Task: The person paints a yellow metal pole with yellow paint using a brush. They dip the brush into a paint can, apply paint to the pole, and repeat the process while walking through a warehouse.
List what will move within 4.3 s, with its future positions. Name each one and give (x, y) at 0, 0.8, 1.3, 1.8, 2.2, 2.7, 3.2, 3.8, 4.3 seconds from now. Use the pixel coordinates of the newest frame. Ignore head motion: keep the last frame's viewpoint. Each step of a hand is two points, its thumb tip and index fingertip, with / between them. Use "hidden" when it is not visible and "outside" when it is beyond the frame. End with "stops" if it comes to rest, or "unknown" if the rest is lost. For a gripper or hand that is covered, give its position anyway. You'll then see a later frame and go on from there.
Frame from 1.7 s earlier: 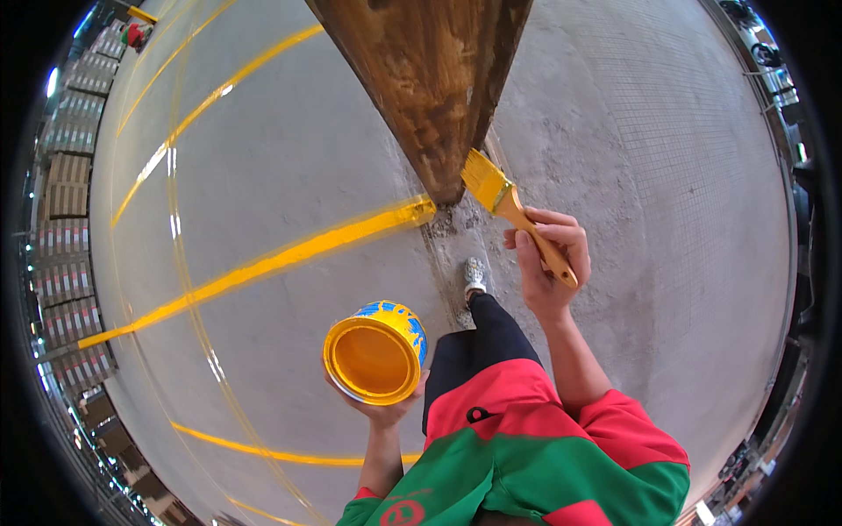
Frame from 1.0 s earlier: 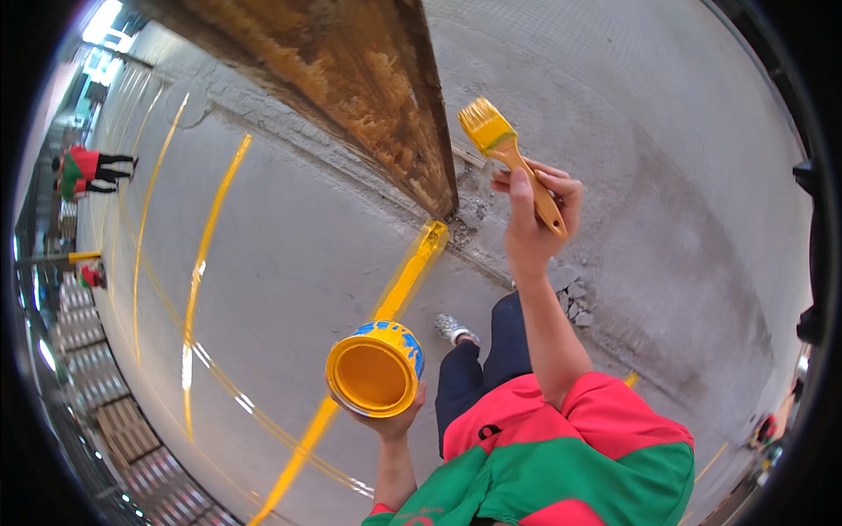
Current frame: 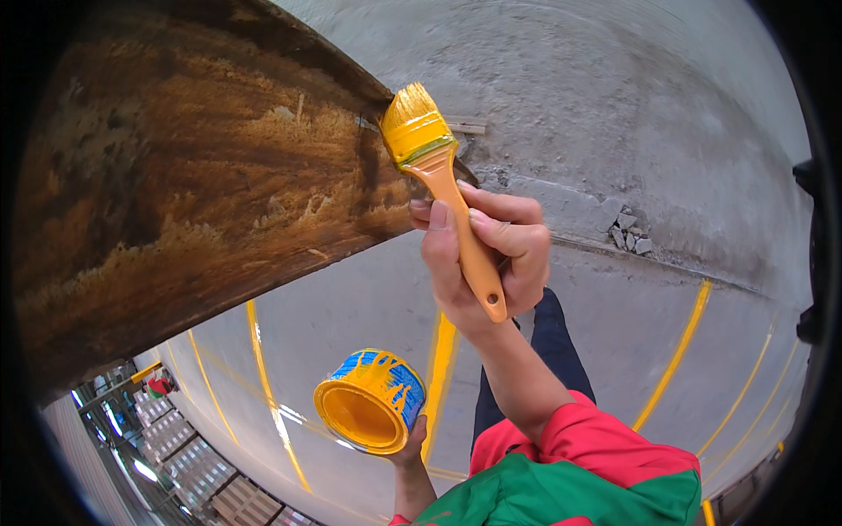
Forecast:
paintbrush with wooden handle: (443, 185) (421, 203) (433, 201) (473, 229) (475, 216) (494, 209) (474, 223) (460, 223) (418, 192)
right hand: (422, 210)/(470, 221) (411, 230)/(457, 235) (441, 236)/(475, 233) (492, 253)/(510, 247) (499, 246)/(513, 232) (482, 219)/(489, 206) (466, 228)/(450, 211) (424, 242)/(415, 175) (360, 276)/(359, 120)

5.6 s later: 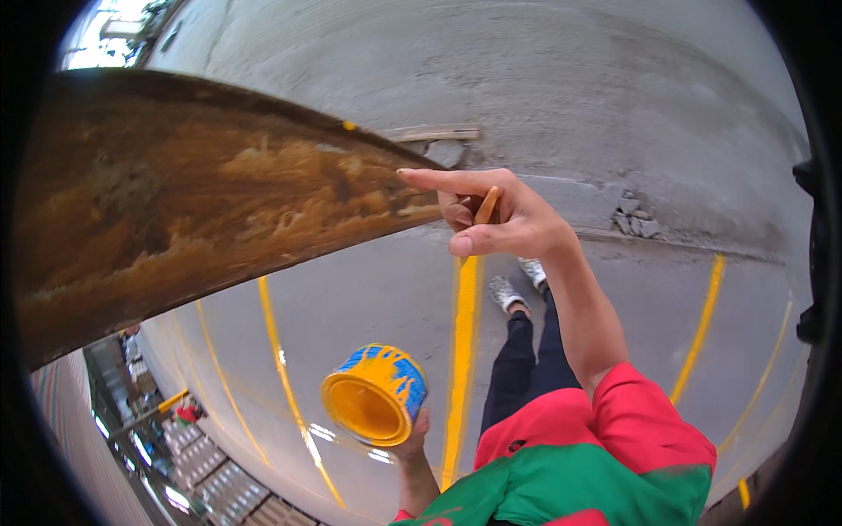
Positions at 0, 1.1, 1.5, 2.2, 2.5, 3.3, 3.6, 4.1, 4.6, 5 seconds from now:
paintbrush with wooden handle: (487, 206) (583, 407) (523, 453) (563, 464) outside (606, 481) (619, 464) (612, 456) (621, 432) (614, 377)
open can of yellow paint: (374, 394) (459, 344) (498, 389) (489, 399) (496, 391) (486, 390) (486, 391) (493, 380) (478, 378) (449, 364)
left hand: (426, 398)/(347, 396) (506, 364)/(401, 325) (535, 394)/(424, 373) (529, 404)/(413, 384) (527, 405)/(419, 369) (529, 400)/(407, 370) (528, 398)/(407, 374) (533, 393)/(421, 366) (523, 395)/(405, 362) (507, 380)/(382, 346)
right hand: (450, 259)/(404, 181) (754, 418)/(678, 398) (519, 450)/(527, 447) (565, 468)/(580, 458) outside (655, 491)/outside (651, 477)/(636, 504) (643, 459)/(637, 483) (683, 457)/(676, 421) (668, 400)/(660, 359)

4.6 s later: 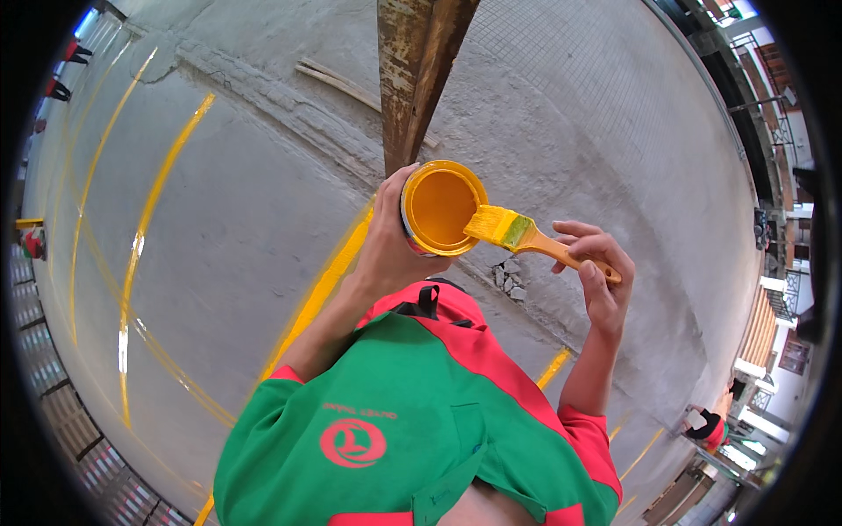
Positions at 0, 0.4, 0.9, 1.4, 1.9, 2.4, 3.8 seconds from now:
paintbrush with wooden handle: (541, 243) (532, 226) (457, 132) (435, 114) (435, 109) (430, 110) (427, 123)
open can of yellow paint: (443, 208) (425, 195) (345, 213) (322, 226) (321, 224) (321, 226) (329, 229)
left hand: (453, 249)/(416, 166) (446, 233)/(396, 157) (370, 247)/(320, 187) (343, 258)/(294, 204) (341, 258)/(295, 204) (343, 260)/(295, 203) (351, 265)/(304, 205)
right hand: (581, 262)/(572, 245) (562, 248)/(558, 226) (449, 158)/(467, 144) (415, 137)/(440, 125) (417, 129)/(440, 120) (412, 128)/(437, 117) (426, 148)/(436, 129)

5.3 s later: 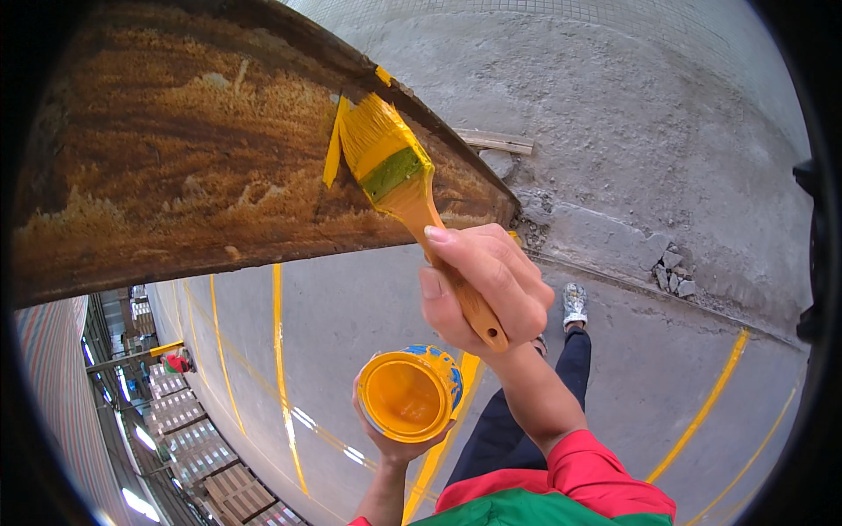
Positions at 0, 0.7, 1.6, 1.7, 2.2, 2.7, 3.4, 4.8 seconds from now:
paintbrush with wooden handle: (416, 216) (423, 252) (443, 230) (442, 227) (449, 225) (473, 222) (448, 232) (451, 226)
open can of yellow paint: (409, 393) (416, 394) (422, 399) (423, 400) (431, 401) (439, 398) (439, 396) (451, 388)
right hand: (422, 265)/(434, 230) (445, 296)/(443, 265) (499, 257)/(469, 225) (502, 250)/(471, 222) (511, 248)/(473, 221) (524, 270)/(511, 221) (495, 262)/(471, 225) (507, 260)/(482, 219)

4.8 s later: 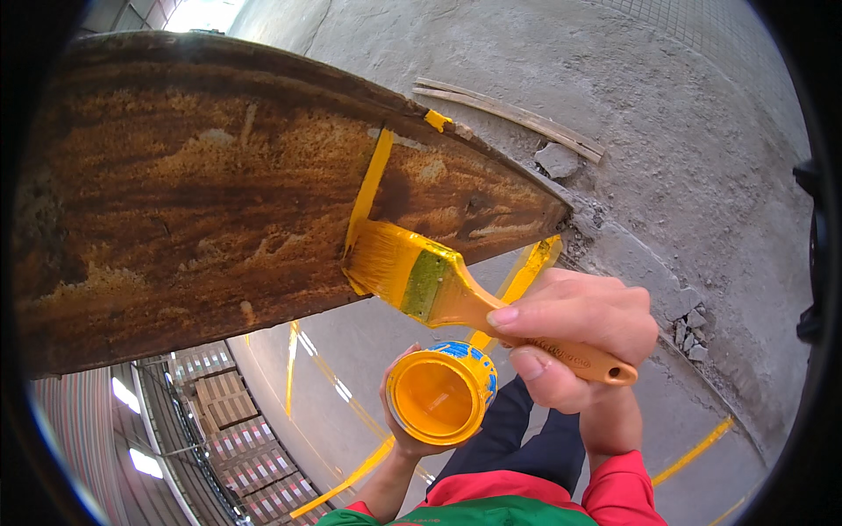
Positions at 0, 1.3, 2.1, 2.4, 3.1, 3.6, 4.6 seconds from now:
paintbrush with wooden handle: (471, 302) (458, 306) (462, 313) (455, 317) (455, 312) (462, 301) (446, 316)
right hand: (512, 348)/(500, 316) (479, 356)/(478, 339) (497, 351)/(483, 328) (487, 359)/(480, 341) (468, 361)/(470, 346) (502, 342)/(492, 311) (473, 360)/(463, 342)

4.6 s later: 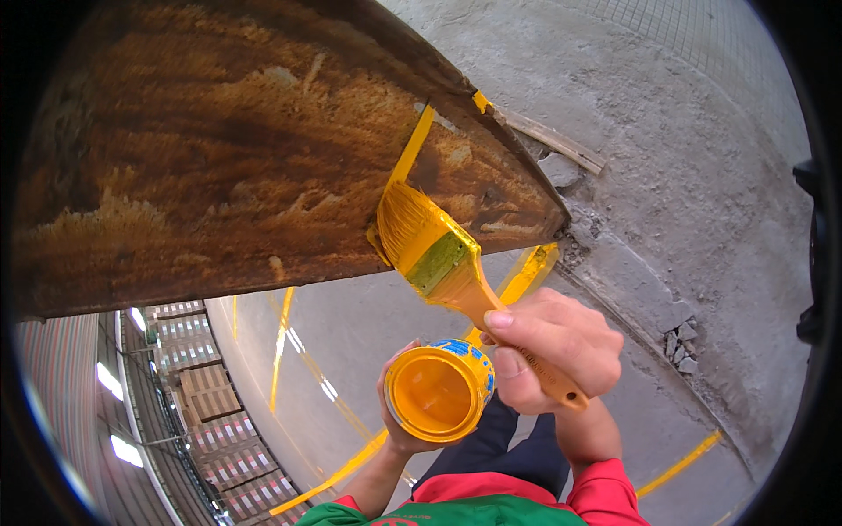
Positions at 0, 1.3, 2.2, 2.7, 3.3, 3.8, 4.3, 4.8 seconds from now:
paintbrush with wooden handle: (470, 293) (491, 261) (509, 276) (511, 261) (480, 263) (477, 265) (476, 274) (498, 258)
left hand: (476, 429)/(399, 358) (475, 431)/(396, 355) (483, 417)/(397, 352) (491, 417)/(395, 354) unknown
right hand: (491, 341)/(489, 316) (545, 287)/(521, 263) (540, 326)/(545, 279) (542, 299)/(543, 255) (515, 307)/(513, 263) (514, 301)/(507, 265) (519, 312)/(506, 275) (529, 335)/(542, 276)

